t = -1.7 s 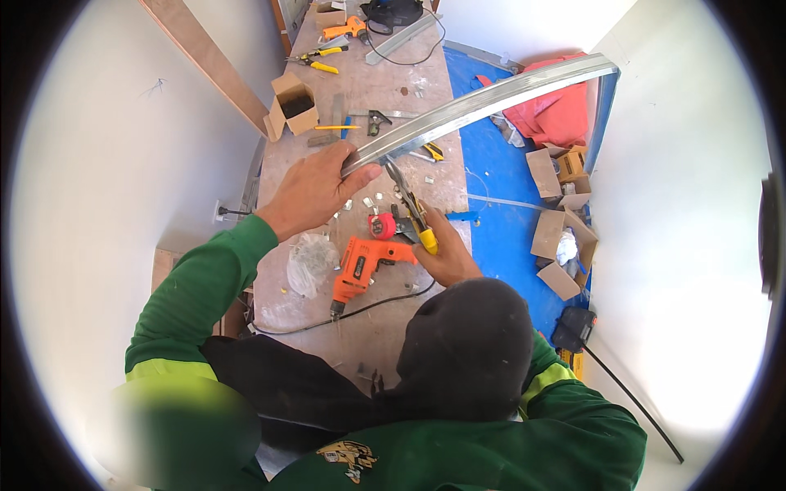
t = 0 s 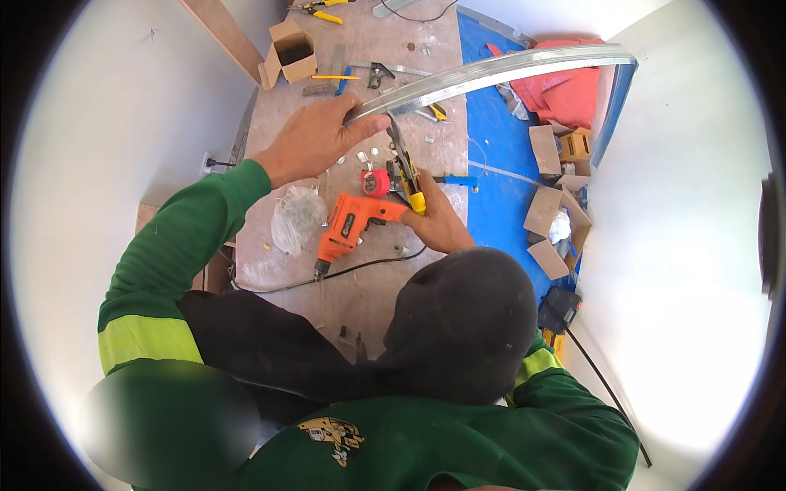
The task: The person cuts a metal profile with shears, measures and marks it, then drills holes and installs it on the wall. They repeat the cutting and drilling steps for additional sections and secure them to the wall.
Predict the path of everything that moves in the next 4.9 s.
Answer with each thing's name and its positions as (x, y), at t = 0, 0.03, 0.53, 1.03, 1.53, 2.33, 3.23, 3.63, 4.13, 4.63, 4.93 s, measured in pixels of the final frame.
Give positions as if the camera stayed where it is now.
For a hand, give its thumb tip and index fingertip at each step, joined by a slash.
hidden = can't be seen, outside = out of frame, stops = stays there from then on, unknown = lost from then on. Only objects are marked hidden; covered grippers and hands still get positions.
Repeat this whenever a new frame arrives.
long bent metal profile: (473, 76) (473, 77) (455, 92) (389, 130) (355, 135) (387, 166) (384, 175) stops
yellow-handled metal shears: (407, 169) (407, 171) (398, 177) (350, 214) (345, 215) (358, 237) (360, 242) (360, 247) stops
left hand: (383, 125)/(351, 119) (384, 125)/(352, 119) (378, 146)/(345, 135) (318, 174)/(288, 166) (305, 173)/(290, 177) (315, 227)/(311, 197) (317, 229)/(316, 204) (321, 228)/(319, 203) (323, 234)/(319, 204) stops
right hand: (403, 214)/(409, 175) (404, 213)/(409, 177) (386, 218)/(392, 200) (350, 258)/(350, 238) (347, 262)/(349, 243) (363, 279)/(357, 253) (366, 283)/(363, 262) (366, 285)/(362, 260) (362, 285)/(361, 252) (366, 286)/(364, 256) (367, 283)/(366, 259)

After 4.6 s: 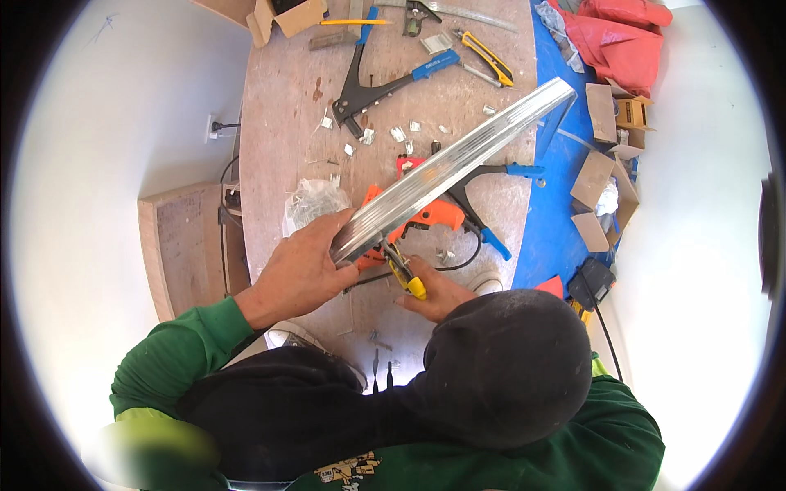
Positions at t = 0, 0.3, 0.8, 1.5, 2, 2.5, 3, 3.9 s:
long bent metal profile: (436, 176) (438, 175) (444, 174) (422, 129) (369, 143) (382, 14) hidden (332, 114)
yellow-handled metal shears: (400, 269) (401, 268) (402, 267) (468, 244) (376, 87) (373, 59) stops
left hand: (361, 265)/(348, 214) (353, 266)/(345, 214) (346, 261)/(348, 215) (298, 199)/(305, 159) (244, 209)/(242, 176) unknown
right hand: (401, 302)/(399, 259) (402, 299)/(401, 264) (411, 296)/(407, 269) (464, 288)/(472, 257) (386, 113)/(400, 50) (418, 84)/(460, 46) (177, 61)/outside (375, 52)/(382, 62)

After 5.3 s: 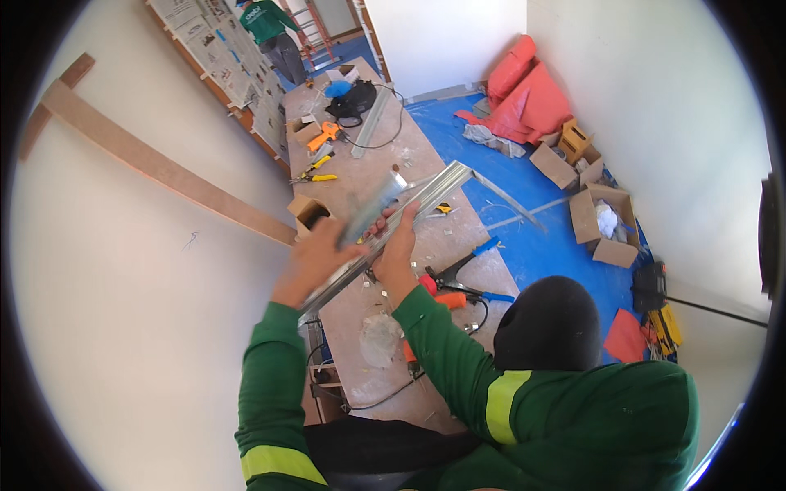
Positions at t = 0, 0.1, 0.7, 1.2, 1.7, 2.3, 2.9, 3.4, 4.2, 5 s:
long bent metal profile: (381, 239) (372, 252) (373, 216) (334, 225) (368, 207) (336, 226) (332, 242) (368, 217) (378, 211) (339, 234)
left hand: (347, 234)/(327, 214) (264, 215)/(254, 201) (333, 241)/(316, 215) (112, 272)/(127, 248) (321, 233)/(312, 199) (83, 249)/(101, 226) (99, 215)/(119, 191) (350, 246)/(335, 216) (347, 240)/(332, 217) (100, 252)/(116, 222)
right hand: (418, 206)/(389, 216) (437, 203)/(405, 210) (414, 187)/(378, 192) (427, 189)/(395, 195) (404, 188)/(362, 186) (399, 191)/(374, 194) (398, 201)/(369, 204) (394, 207)/(353, 202) (384, 205)/(347, 205) (419, 205)/(389, 203)

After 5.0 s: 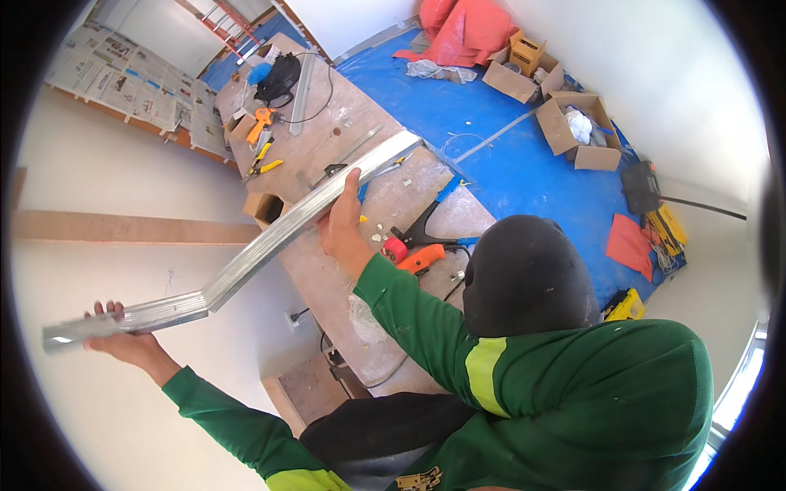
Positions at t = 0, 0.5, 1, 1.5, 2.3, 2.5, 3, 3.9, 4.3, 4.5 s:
long bent metal profile: (282, 231) (288, 230) (306, 202) (300, 210) (274, 222) (284, 231) (297, 211) (275, 250) (289, 220) (279, 243)
left hand: (91, 343)/(92, 308) (260, 232)/(240, 210) (288, 245)/(267, 216) (275, 237)/(253, 211) (82, 378)/(91, 333) (73, 329)/(80, 296) (261, 239)/(249, 230) (93, 294)/(99, 270) (247, 243)/(229, 234) (85, 324)/(92, 300)
right hand: (357, 169)/(330, 175) (328, 185)/(291, 195) (321, 185)/(285, 192) (316, 188)/(286, 197) (332, 172)/(297, 182) (333, 179)/(302, 190) (314, 188)/(283, 195) (330, 180)/(302, 191) (317, 187)/(281, 198) (351, 176)/(319, 184)

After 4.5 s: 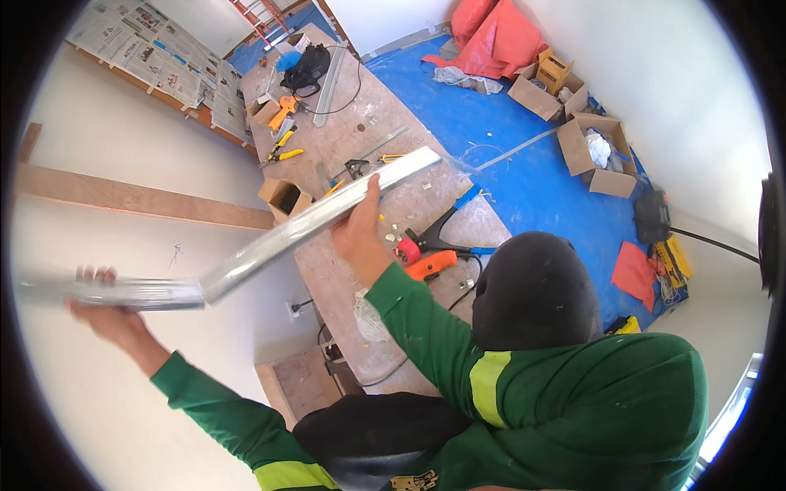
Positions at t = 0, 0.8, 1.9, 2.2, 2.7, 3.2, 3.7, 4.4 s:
long bent metal profile: (295, 231) (283, 242) (293, 207) (286, 230) (277, 227) (263, 221) (293, 213) (295, 214)
left hand: (83, 289)/(94, 265) (93, 282)/(111, 257) (273, 221)/(242, 181) (207, 215)/(184, 188) (129, 253)/(121, 230) (94, 289)/(103, 257) (165, 226)/(162, 216) (146, 238)/(146, 218)
right hand: (375, 173)/(341, 177) (376, 170)/(345, 175) (370, 153)/(325, 155) (379, 152)/(340, 155) (372, 149)/(335, 150) (397, 140)/(355, 140) (372, 138)/(337, 149) (382, 129)/(345, 139)

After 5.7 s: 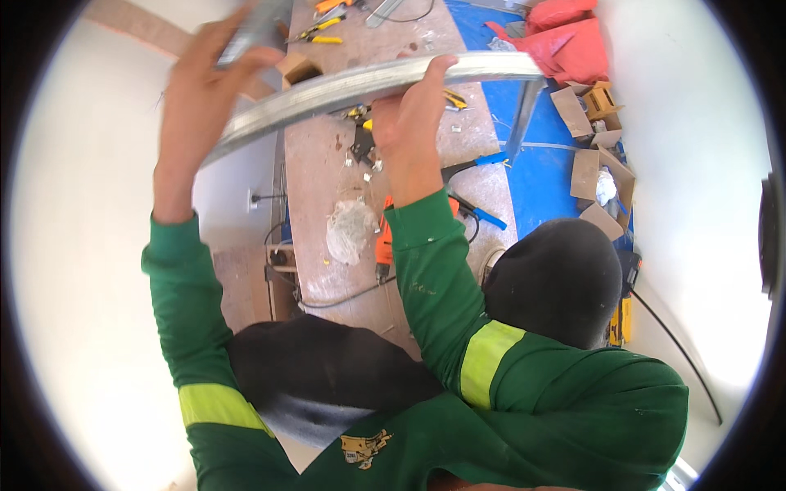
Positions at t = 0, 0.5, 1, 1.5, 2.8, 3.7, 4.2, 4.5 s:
long bent metal profile: (356, 86) (345, 84) (338, 71) (405, 59) (344, 83) (344, 83) (366, 99) (361, 122)
short straight metal profile offcut: hidden hidden hidden hidden hidden hidden (204, 44) (131, 92)
left hand: (233, 34)/(231, 24) (155, 61)/(174, 36) (56, 134)/(83, 103) (290, 105)/(276, 51) (62, 136)/(93, 90) (89, 104)/(126, 75) (207, 70)/(193, 74) (141, 116)/(142, 122)
right hand: (460, 59)/(413, 49) (452, 57)/(405, 53) (481, 76)/(439, 62) (456, 64)/(396, 39) (457, 92)/(425, 74) (454, 87)/(432, 84) (346, 102)/(344, 106) (256, 173)/(257, 177)

